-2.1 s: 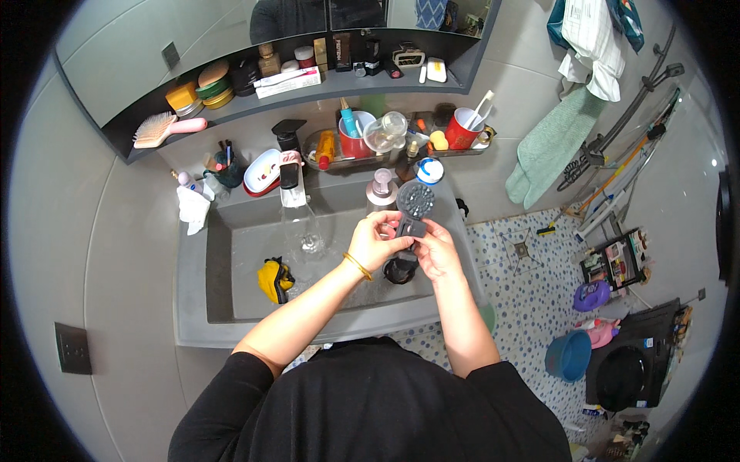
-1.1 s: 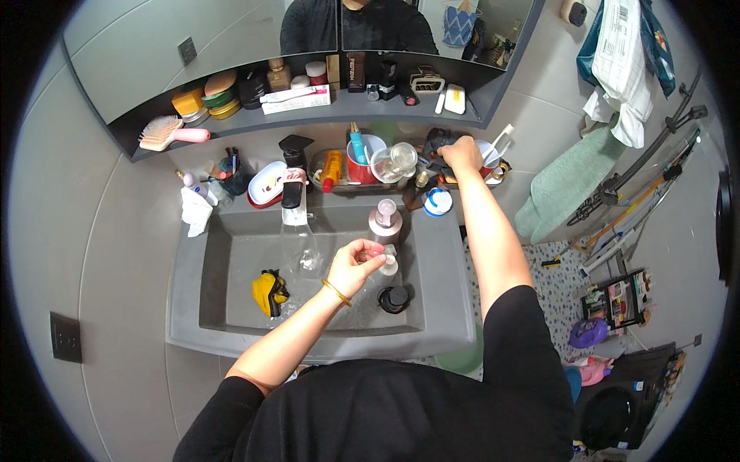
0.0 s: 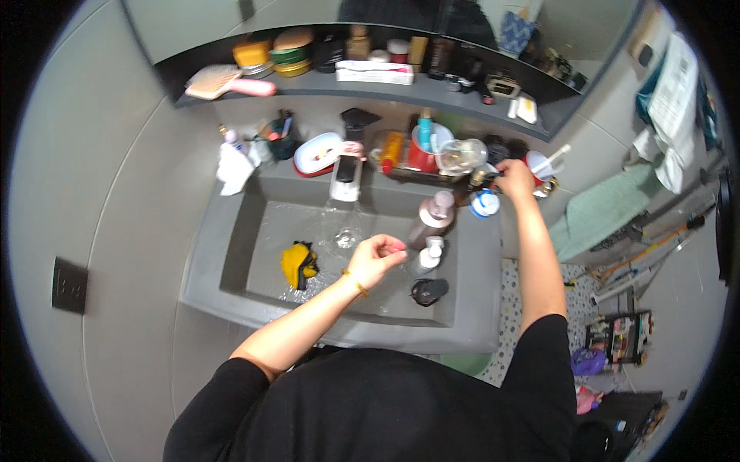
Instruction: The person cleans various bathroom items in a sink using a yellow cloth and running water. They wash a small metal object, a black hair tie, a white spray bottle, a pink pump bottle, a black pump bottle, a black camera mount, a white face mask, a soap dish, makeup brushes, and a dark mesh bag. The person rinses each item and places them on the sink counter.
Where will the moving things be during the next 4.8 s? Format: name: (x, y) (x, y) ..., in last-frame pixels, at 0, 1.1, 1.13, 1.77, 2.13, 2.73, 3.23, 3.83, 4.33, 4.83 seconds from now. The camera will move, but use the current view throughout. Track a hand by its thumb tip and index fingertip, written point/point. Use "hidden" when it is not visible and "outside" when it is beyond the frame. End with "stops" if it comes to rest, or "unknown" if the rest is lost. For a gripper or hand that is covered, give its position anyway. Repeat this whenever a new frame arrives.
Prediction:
white tissue cloth: (234, 170) (226, 211) (222, 218) (233, 247) (287, 237) (363, 247) (379, 262) (380, 228) (366, 211) (285, 172)
left hand: (404, 256)/(403, 247) (223, 221)/(224, 216) (219, 225)/(217, 219) (230, 247)/(218, 213) (275, 232)/(275, 213) (352, 252)/(351, 211) (360, 250)/(360, 204) (363, 218)/(366, 204) (343, 200)/(347, 189) (264, 180)/(266, 156)
right hand: (503, 179)/(500, 168) (251, 221)/(254, 210) (248, 225)/(250, 217) (261, 246)/(263, 234) (314, 246)/(312, 221) (382, 254)/(383, 242) (407, 254)/(415, 229) (375, 251)/(385, 238) (370, 216)/(387, 185) (303, 175)/(305, 160)

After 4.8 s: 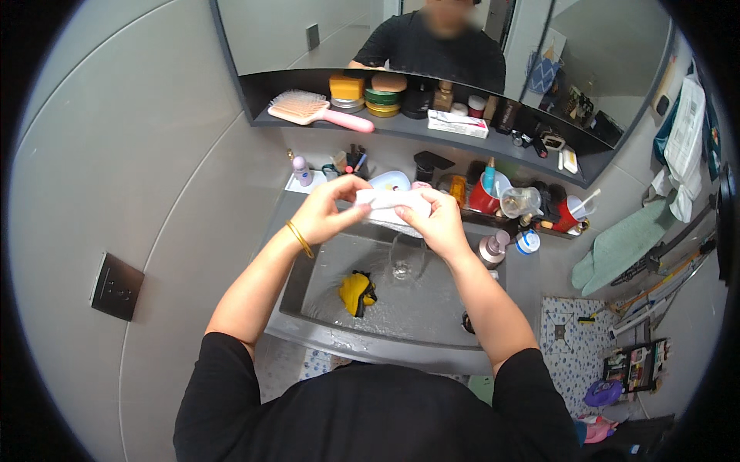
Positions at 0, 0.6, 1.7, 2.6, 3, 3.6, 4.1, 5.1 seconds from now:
white tissue cloth: (392, 206) (303, 86) hidden (288, 90) stops
yellow and black cloth: (356, 293) (356, 293) (359, 292) (326, 294) stops
small translucent spray bottle: (331, 173) (331, 173) (331, 173) (329, 183) (359, 214) (394, 237) (420, 254) (404, 266)
white and red soap dish: (390, 182) (390, 182) (390, 182) (390, 182) (390, 182) (390, 182) (390, 182) (342, 256)
left hand: (370, 211)/(371, 189) (281, 87)/(271, 83) (362, 309)/(366, 287) (339, 200)/(322, 185) (366, 222)/(368, 226) (415, 252)/(416, 256) (381, 233)/(378, 245) (334, 277)/(330, 278)
right hand: (403, 210)/(403, 197) (346, 132)/(343, 123) (422, 254)/(416, 252) (370, 212)/(374, 213) (398, 234)/(396, 233) (420, 246)/(421, 244) (416, 254)/(422, 251) (416, 256)/(409, 257)

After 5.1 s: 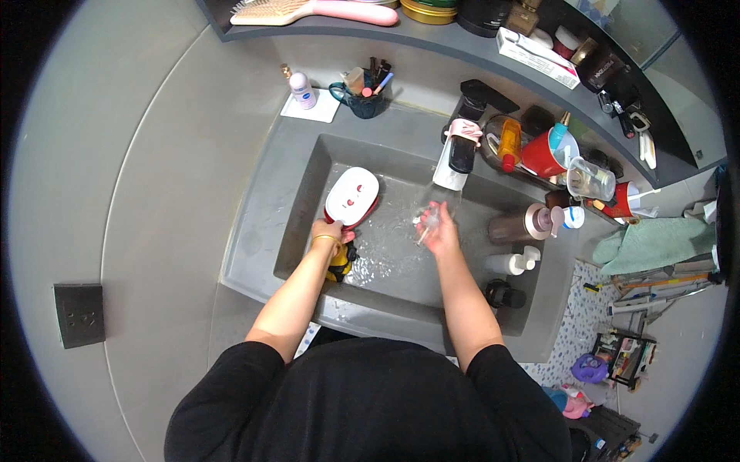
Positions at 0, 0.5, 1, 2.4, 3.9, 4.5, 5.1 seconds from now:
small translucent spray bottle: (429, 221) (433, 219) (439, 214) hidden (484, 311) stops
dark teal glass mug: (365, 102) (365, 102) (365, 102) (365, 102) (360, 99) (388, 181) (399, 203)
bunch of makeup brushes: (369, 80) (369, 80) (369, 80) (369, 80) (365, 75) (405, 179) (401, 182)
left hand: (341, 221)/(336, 220) (391, 218)/(393, 227) (421, 203)/(415, 210) (337, 207)/(324, 192) (344, 97)/(344, 116) (368, 189)/(377, 205) (374, 204)/(374, 221)
right hand: (442, 204)/(433, 203) (448, 207)/(442, 206) (456, 204)/(441, 202) (468, 311)/(480, 305) (419, 212)/(413, 206) (422, 183)/(406, 170) (422, 195)/(402, 188)

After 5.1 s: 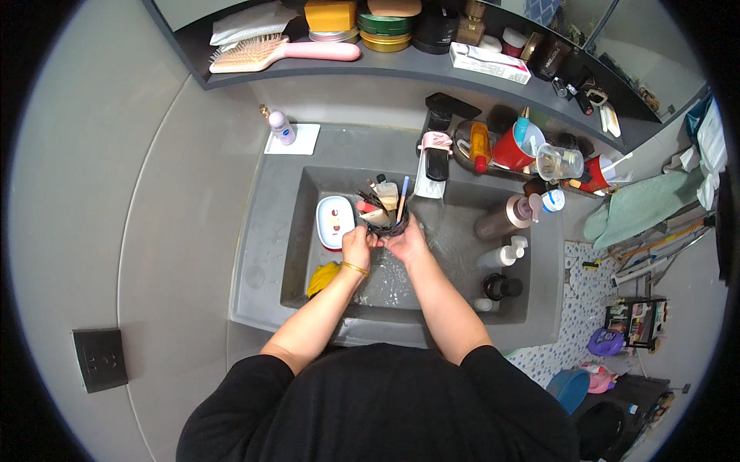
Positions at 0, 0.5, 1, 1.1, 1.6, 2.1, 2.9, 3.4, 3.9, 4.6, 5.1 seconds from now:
dark teal glass mug: (386, 219) (389, 229) (384, 219) (384, 218) (389, 234) (389, 237) (395, 237) (398, 247) (396, 254) (400, 244) (402, 230)
bunch of makeup brushes: (385, 200) (379, 203) (375, 196) (377, 195) (385, 210) (397, 227) (428, 249) (428, 250) (429, 249) (488, 243) (533, 270)
left hand: (364, 224)/(366, 240) (361, 227)/(360, 246) (360, 220)/(362, 238) (362, 221)/(364, 238) (364, 231)/(363, 250) (365, 234)/(372, 251) (377, 242)/(371, 256) (386, 246)/(378, 262) (384, 249)/(376, 266) (377, 245)/(376, 262) (383, 234)/(381, 245)
right hand: (407, 208)/(388, 205) (400, 203)/(378, 200) (408, 201)/(390, 200) (412, 205)/(400, 200) (392, 197)/(374, 213) (409, 213)/(399, 215) (396, 273)/(413, 218) (398, 256)/(403, 241) (406, 252)/(411, 242) (490, 229)/(492, 214) (544, 258)/(543, 245)

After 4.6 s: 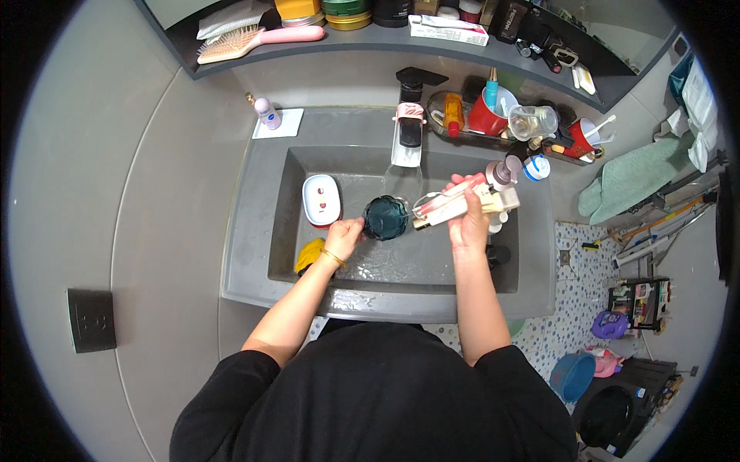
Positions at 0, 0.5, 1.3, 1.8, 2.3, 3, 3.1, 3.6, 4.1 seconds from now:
dark teal glass mug: (385, 217) (389, 206) (383, 202) (384, 202) (389, 203) stops
bunch of makeup brushes: (465, 202) (515, 228) (545, 221) (535, 221) stops
left hand: (361, 218)/(362, 235) (369, 210)/(368, 220) (396, 228)/(383, 219) (400, 225)/(386, 217) (398, 227)/(392, 204) (388, 230)/(364, 203) (384, 228)/(364, 203) (394, 232)/(372, 201) (389, 233)/(374, 206)
right hand: (467, 190)/(470, 177) (527, 218)/(527, 207) (537, 205)/(538, 205) (525, 212)/(537, 210) (528, 216)/(549, 207) (555, 216)/(565, 210) (541, 210)/(550, 205) (358, 226)/(380, 222) (353, 198)/(372, 212)

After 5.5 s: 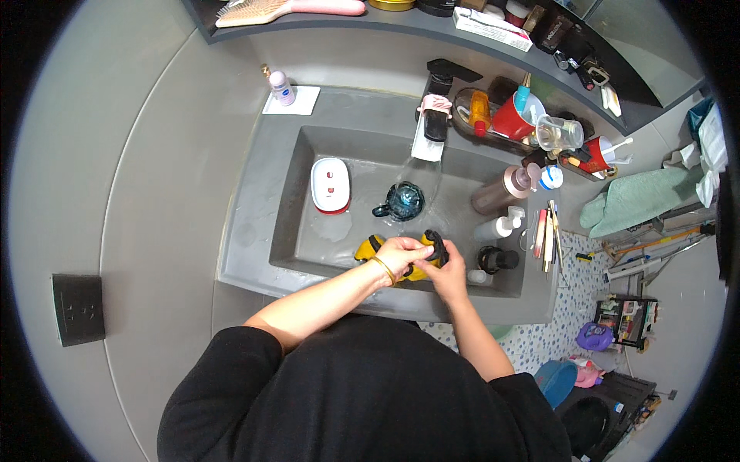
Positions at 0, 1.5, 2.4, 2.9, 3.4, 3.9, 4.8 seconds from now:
dark teal glass mug: (405, 201) (410, 201) (399, 211) (402, 207) (409, 208) (429, 211) (408, 200)
left hand: (430, 248)/(426, 253) (392, 213)/(388, 215) (398, 201)/(402, 194) (387, 188)/(397, 192) (389, 189)/(394, 199) (408, 180)/(417, 200) (405, 214)/(435, 153)
right hand: (420, 259)/(433, 243) (386, 189)/(387, 197) (413, 195)/(402, 198) (421, 188)/(411, 194) (437, 183)/(410, 187) (457, 192)/(434, 190) (430, 187)/(396, 180)

